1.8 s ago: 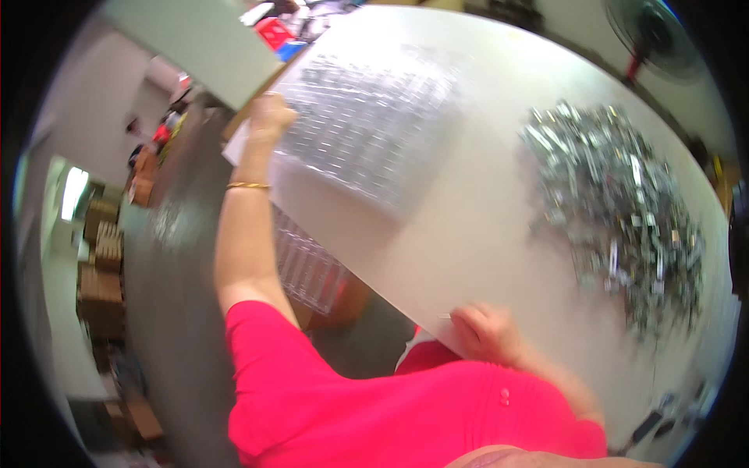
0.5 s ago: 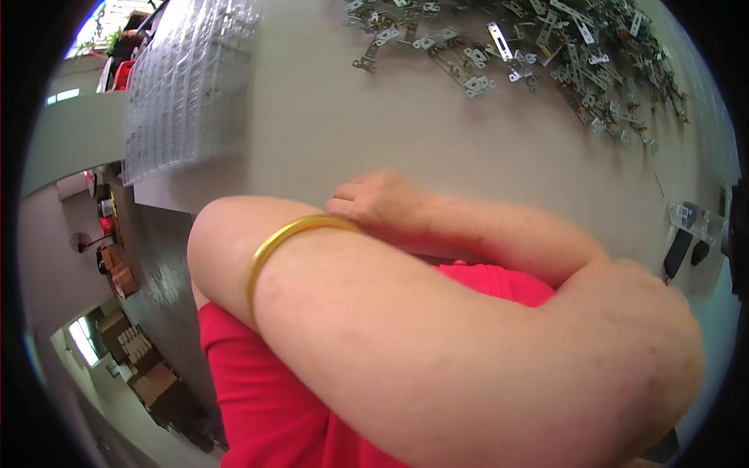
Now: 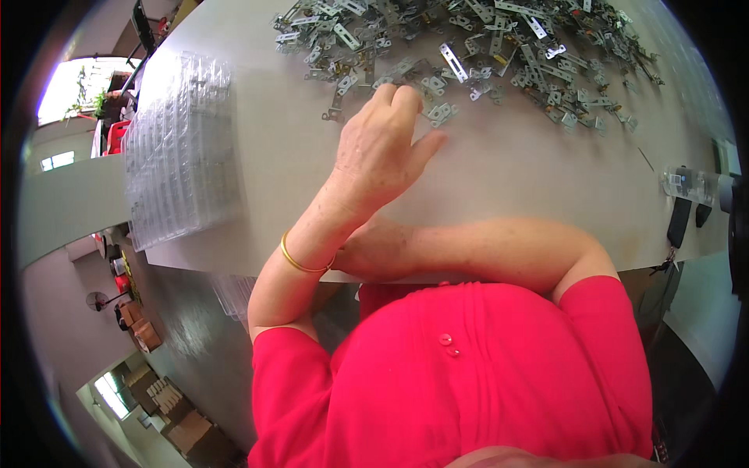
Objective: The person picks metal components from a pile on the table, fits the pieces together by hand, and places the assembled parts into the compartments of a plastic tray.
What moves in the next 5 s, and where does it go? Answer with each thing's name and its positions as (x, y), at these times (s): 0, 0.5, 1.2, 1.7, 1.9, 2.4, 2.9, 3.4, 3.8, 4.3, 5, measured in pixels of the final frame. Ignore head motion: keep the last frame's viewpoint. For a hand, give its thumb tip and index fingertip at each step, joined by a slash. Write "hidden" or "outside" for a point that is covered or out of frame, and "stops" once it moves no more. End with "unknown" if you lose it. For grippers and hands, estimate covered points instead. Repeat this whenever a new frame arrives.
silver metal hinge bracket: hidden hidden (343, 98) (377, 131) (384, 139) (394, 114) (367, 116) (354, 122) (359, 120) (366, 111) (344, 119)
thin metal pin tool: hidden hidden (326, 278) (342, 158) (353, 100) (384, 66) (369, 55) (357, 84) (355, 84) (364, 90) (363, 79)
left hand: (437, 136)/(419, 109) (427, 126)/(422, 107) (300, 70)/(318, 78) (354, 91)/(368, 95) (367, 101)/(383, 101) (382, 99)/(395, 91) (349, 90)/(373, 89) (336, 89)/(367, 93) (348, 91)/(364, 99) (371, 99)/(383, 103) (321, 89)/(356, 87)
right hand: (321, 263)/(310, 264) (326, 259)/(317, 264) (338, 273)/(342, 266) (371, 87)/(369, 80) (375, 98)/(369, 89) (399, 70)/(396, 60) (386, 58)/(389, 53) (381, 87)/(383, 83) (382, 86)/(386, 79) (387, 90)/(387, 90) (386, 84)/(390, 83)

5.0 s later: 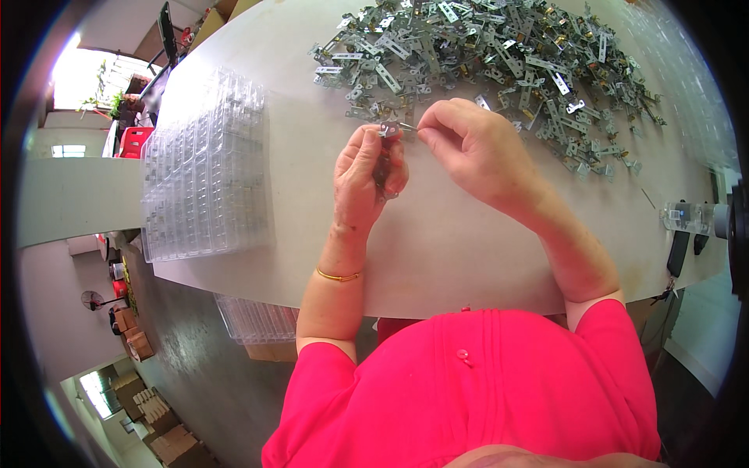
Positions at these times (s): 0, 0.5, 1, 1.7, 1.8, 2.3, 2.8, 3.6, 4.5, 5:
silver metal hinge bracket: (384, 161) (399, 165) (424, 163) (395, 182) (394, 180) (389, 133) (384, 145) (388, 156) (381, 165) (381, 163)
thin metal pin tool: (407, 126) (410, 131) (420, 145) (407, 161) (407, 156) (416, 127) (424, 103) (404, 129) (413, 102) (404, 127)
left hand: (364, 130)/(397, 132) (393, 142)/(409, 142) (422, 157)/(426, 160) (387, 137)/(409, 156) (374, 132)/(416, 155) (365, 128)/(411, 114) (355, 130)/(385, 125) (380, 133)/(398, 148) (372, 133)/(394, 151) (369, 131)/(391, 151)
right hand: (429, 133)/(432, 132) (434, 133)/(437, 132) (440, 141)/(436, 140) (423, 159)/(422, 154) (425, 158)/(423, 154) (434, 104)/(430, 106) (430, 115)/(428, 119) (421, 137)/(426, 130) (430, 111)/(431, 110) (424, 130)/(428, 133)

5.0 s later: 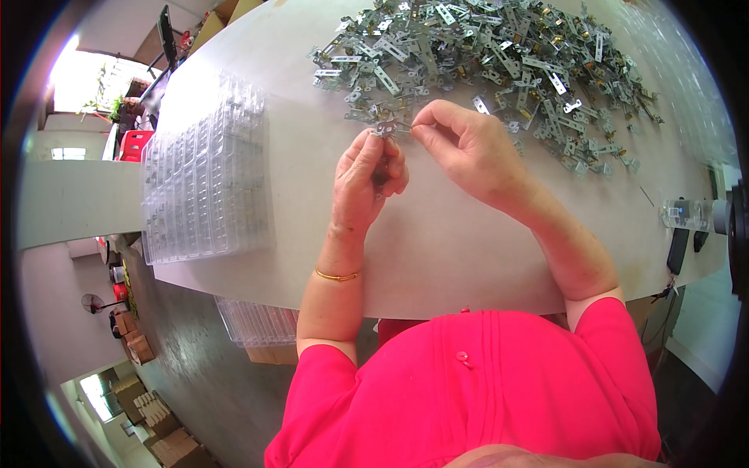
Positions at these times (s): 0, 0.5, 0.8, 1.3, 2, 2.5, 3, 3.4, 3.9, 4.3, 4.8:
silver metal hinge bracket: (380, 164) (412, 148) (410, 164) (403, 157) (403, 133) (404, 128) (406, 130) (409, 135) (430, 140) (405, 94) (169, 98)
thin metal pin tool: (403, 129) (404, 128) (412, 139) (408, 130) (418, 106) (409, 136) (411, 138) (416, 94) (438, 94) (457, 69) (336, 283)
left hand: (368, 132)/(390, 152) (405, 150)/(412, 160) (420, 162)/(418, 164) (416, 154)/(410, 153) (407, 149)/(411, 131) (411, 152)/(401, 126) (410, 151)/(399, 126) (404, 152)/(410, 134) (435, 155)/(421, 138) (402, 124)/(391, 117) (173, 126)/(178, 122)
right hand: (423, 131)/(426, 133) (435, 132)/(423, 131) (428, 147)/(423, 149) (423, 131)/(424, 137) (442, 108)/(445, 111) (424, 140)/(431, 138) (427, 145)/(434, 140) (438, 103)/(441, 104) (449, 104)/(448, 107) (462, 88)/(456, 82) (352, 279)/(349, 277)

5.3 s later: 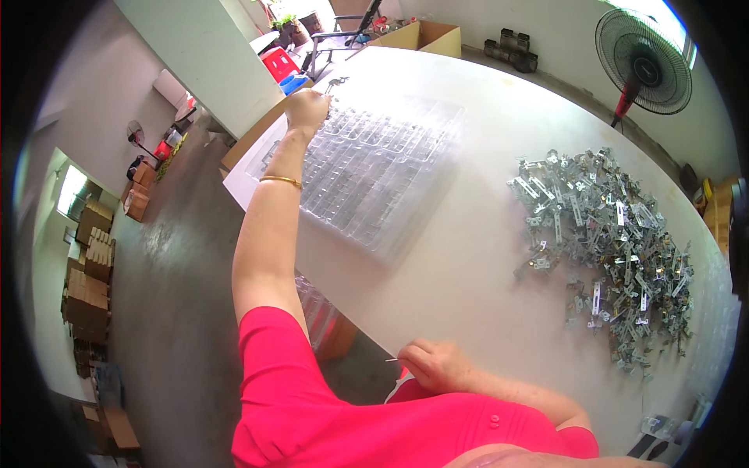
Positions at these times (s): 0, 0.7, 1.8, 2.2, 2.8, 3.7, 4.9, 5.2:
silver metal hinge bracket: (332, 90) (339, 104) hidden hidden hidden hidden hidden hidden
thin metal pin tool: (391, 359) (391, 363) (381, 360) (373, 366) hidden hidden hidden hidden
left hand: (330, 95)/(322, 99) (332, 110)/(328, 110) (455, 116)/(439, 115) (535, 245)/(530, 242) (511, 271)/(505, 255) (510, 259)/(505, 253) (518, 271)/(512, 268) (512, 262)/(506, 259)
right hand: (407, 361)/(406, 359) (405, 368)/(404, 363) (391, 367)/(397, 362) (389, 370)/(391, 365) (391, 370)/(378, 357) (390, 369)/(384, 363) (386, 383)/(379, 373) (386, 385)/(385, 375)

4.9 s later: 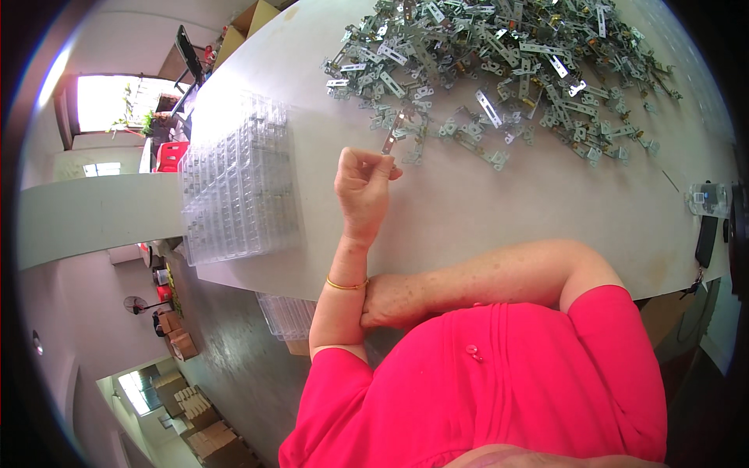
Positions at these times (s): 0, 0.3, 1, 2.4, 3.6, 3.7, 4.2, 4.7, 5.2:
silver metal hinge bracket: (393, 133) (381, 130) (383, 144) (432, 184) (398, 176) (399, 175) (407, 151) (421, 163) (381, 177)
thin metal pin tool: hidden hidden (367, 293) (413, 159) (403, 141) (403, 141) (399, 143) (402, 146) (407, 139)
left hand: (389, 156)/(379, 161) (373, 156)/(364, 159) (394, 144)/(386, 148) (412, 156)/(448, 166) (388, 149)/(405, 167) (388, 149)/(405, 167) (404, 155)/(413, 169) (424, 166)/(422, 176) (369, 148)/(387, 169)
right hand: (381, 328)/(366, 325) (380, 331)/(373, 323) (390, 281)/(380, 280) (426, 155)/(422, 151) (423, 145)/(426, 143) (424, 146)/(425, 143) (418, 150)/(419, 136) (416, 148)/(418, 145) (419, 140)/(427, 138)

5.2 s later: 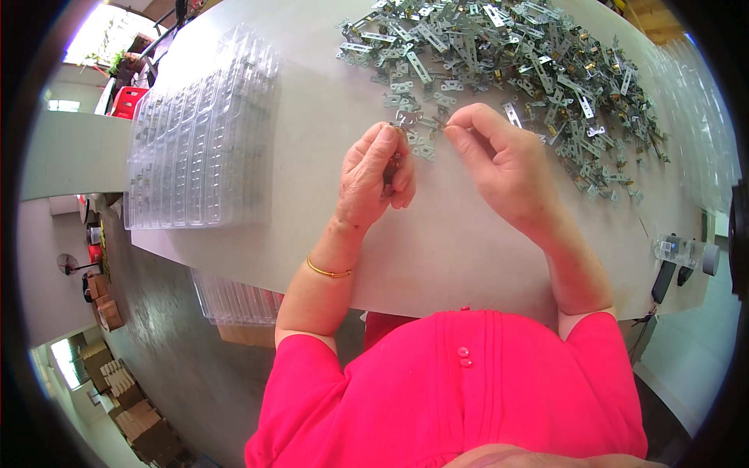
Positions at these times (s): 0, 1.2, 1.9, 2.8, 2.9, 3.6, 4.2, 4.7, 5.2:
silver metal hinge bracket: (392, 161) (424, 146) (427, 176) (414, 128) (406, 127) (406, 157) (406, 168) (419, 161) (403, 168)
thin metal pin tool: (439, 129) (433, 133) (454, 120) hidden hidden (425, 129) (427, 137) (421, 148) (437, 124)
left hand: (386, 126)/(399, 154) (418, 149)/(418, 171) (431, 161)/(429, 183) (402, 145)/(416, 104) (387, 133)/(405, 99) (397, 135)/(426, 137) (402, 145)/(426, 139) (427, 161)/(435, 158) (394, 137)/(432, 142)
right hand: (454, 133)/(460, 133) (463, 142)/(448, 140) (461, 130)/(460, 138) (471, 100)/(459, 108) (460, 111)/(450, 119) (447, 139)/(449, 141) (444, 147)/(448, 147) (442, 156)/(445, 152) (457, 130)/(459, 131)

